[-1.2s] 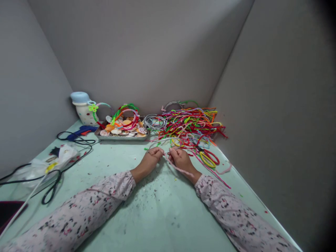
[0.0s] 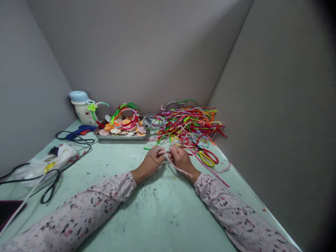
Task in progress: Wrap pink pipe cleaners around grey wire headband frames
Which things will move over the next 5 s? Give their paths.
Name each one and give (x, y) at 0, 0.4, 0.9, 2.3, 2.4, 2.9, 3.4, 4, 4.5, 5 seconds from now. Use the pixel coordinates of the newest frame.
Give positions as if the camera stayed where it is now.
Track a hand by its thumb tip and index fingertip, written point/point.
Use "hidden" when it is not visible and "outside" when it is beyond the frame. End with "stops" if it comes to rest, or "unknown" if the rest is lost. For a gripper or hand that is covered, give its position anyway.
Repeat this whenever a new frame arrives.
grey wire headband frame: (163, 146) (163, 146) (163, 149) (164, 152) (164, 152) (164, 153) (163, 158) (164, 152) (163, 153) (163, 148)
pink pipe cleaner: (173, 165) (173, 164) (175, 164) (169, 155) (169, 156) (168, 156) (168, 153) (168, 153) (168, 148) (168, 145)
right hand: (171, 147)/(170, 157) (170, 147)/(169, 158) (170, 147)/(169, 158) (170, 151)/(167, 158) (170, 151)/(168, 158) (170, 151)/(168, 158) (169, 152)/(166, 158) (170, 150)/(169, 159) (169, 154)/(165, 159) (167, 151)/(165, 151)

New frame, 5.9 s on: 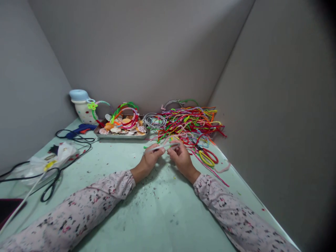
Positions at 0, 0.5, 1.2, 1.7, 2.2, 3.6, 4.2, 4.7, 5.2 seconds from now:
grey wire headband frame: (163, 146) (163, 155) (160, 160) (162, 154) (162, 151) (163, 150) (162, 153) stops
pink pipe cleaner: (167, 141) (167, 143) (165, 150) (165, 152) (166, 150) stops
left hand: (165, 150)/(162, 154) (165, 149)/(162, 154) (161, 151)/(161, 155) (163, 150)/(160, 155) (164, 150)/(160, 155) (165, 150)/(166, 149) stops
right hand: (169, 149)/(170, 143) (170, 148)/(169, 156) (169, 151)/(169, 158) (169, 150)/(168, 158) (169, 150)/(168, 157) (171, 148)/(169, 154) (172, 148)/(170, 155) stops

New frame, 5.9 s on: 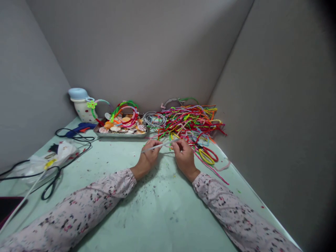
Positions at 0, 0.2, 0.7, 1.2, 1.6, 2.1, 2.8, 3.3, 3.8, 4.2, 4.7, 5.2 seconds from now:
grey wire headband frame: (161, 145) (160, 143) (158, 140) (148, 132) (157, 139) (159, 138) (159, 142) stops
pink pipe cleaner: (167, 148) (167, 147) (168, 150) (170, 149) (172, 158) (172, 159) (173, 160) (173, 159) stops
left hand: (161, 145)/(162, 145) (161, 146)/(163, 145) (161, 146)/(163, 147) (162, 145)/(162, 147) (166, 149)/(166, 151) (166, 150)/(166, 152) (165, 150)/(164, 154) stops
right hand: (174, 144)/(174, 146) (175, 144)/(174, 144) (174, 144)/(174, 144) (184, 137)/(180, 139) (169, 147)/(169, 152) stops

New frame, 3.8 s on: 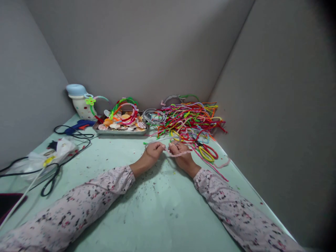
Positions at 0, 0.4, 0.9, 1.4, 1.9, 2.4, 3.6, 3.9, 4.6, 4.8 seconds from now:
grey wire headband frame: (160, 140) (159, 141) (159, 142) (160, 141) (162, 144) (163, 146) (163, 148) stops
pink pipe cleaner: (174, 155) (174, 154) (174, 155) (174, 153) (175, 154) (172, 149) (169, 147) stops

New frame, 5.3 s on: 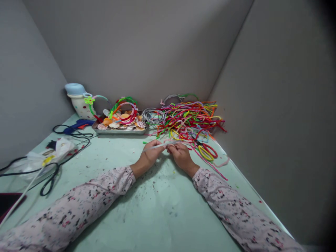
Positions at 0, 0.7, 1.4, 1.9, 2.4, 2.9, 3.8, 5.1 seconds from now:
right hand: (169, 145)/(168, 153) (169, 145)/(168, 152) (169, 145)/(169, 134) (169, 144)/(169, 149) (170, 144)/(168, 148) (170, 145)/(167, 148) (169, 144)/(168, 151) (172, 142)/(170, 150)

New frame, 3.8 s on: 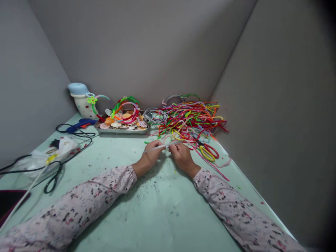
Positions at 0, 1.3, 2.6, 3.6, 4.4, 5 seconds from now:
grey wire headband frame: (162, 146) (165, 148) (164, 153) (163, 152) (162, 149) (163, 147)
left hand: (166, 146)/(162, 150) (167, 146)/(166, 143) (166, 144)/(167, 143) (164, 143)/(166, 143) (164, 144)/(165, 145) (163, 145)/(164, 147)
right hand: (171, 144)/(170, 151) (173, 142)/(171, 150) (173, 141)/(170, 145) stops

